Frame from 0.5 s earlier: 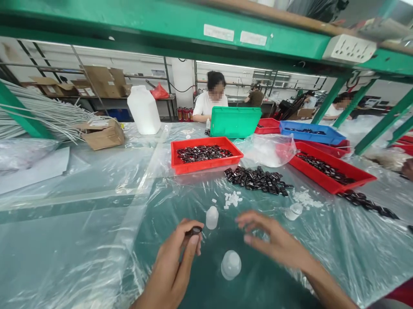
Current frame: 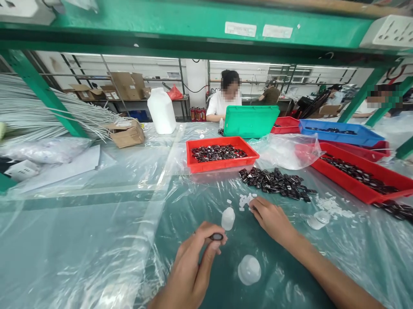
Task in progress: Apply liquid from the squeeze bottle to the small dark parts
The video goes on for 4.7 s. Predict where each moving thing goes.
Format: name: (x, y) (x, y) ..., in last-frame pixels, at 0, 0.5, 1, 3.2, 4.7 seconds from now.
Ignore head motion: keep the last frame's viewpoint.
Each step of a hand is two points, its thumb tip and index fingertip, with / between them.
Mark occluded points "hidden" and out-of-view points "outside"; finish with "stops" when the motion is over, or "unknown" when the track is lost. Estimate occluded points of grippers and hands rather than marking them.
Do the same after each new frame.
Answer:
small dark plastic shell: (216, 237) (218, 243) (210, 244) (210, 236) (214, 243)
left hand: (214, 240)/(227, 235) (217, 248)/(229, 241) (215, 250)/(226, 241) (215, 238)/(222, 243) (217, 249)/(230, 237)
right hand: (246, 209)/(250, 207) (233, 242)/(226, 246) (227, 241)/(214, 244) unknown

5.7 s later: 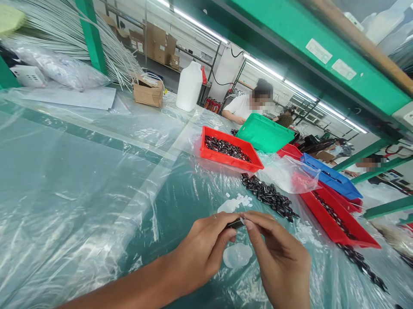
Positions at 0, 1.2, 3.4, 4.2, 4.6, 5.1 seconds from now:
translucent squeeze bottle with blue writing: (237, 255) (237, 255) (240, 256) (264, 223) (268, 222) (271, 221)
small dark plastic shell: (235, 223) (232, 223) (232, 288) (242, 218) stops
left hand: (232, 232)/(248, 223) (232, 229)/(245, 219) (235, 298)/(236, 291) (228, 218)/(250, 210) (229, 216)/(248, 208) (230, 216)/(244, 209)
right hand: (249, 222)/(244, 218) (245, 231)/(238, 223) (251, 270)/(246, 250) (268, 226)/(268, 208) (270, 221)/(265, 203) (266, 217)/(268, 198)

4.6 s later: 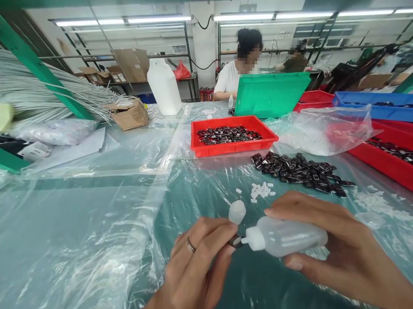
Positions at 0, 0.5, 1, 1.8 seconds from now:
translucent squeeze bottle with blue writing: (287, 237) (295, 227) (307, 233) (317, 244)
right hand: (279, 249)/(265, 214) (276, 237)/(274, 197) (294, 248)/(295, 217) (290, 251)/(300, 211)

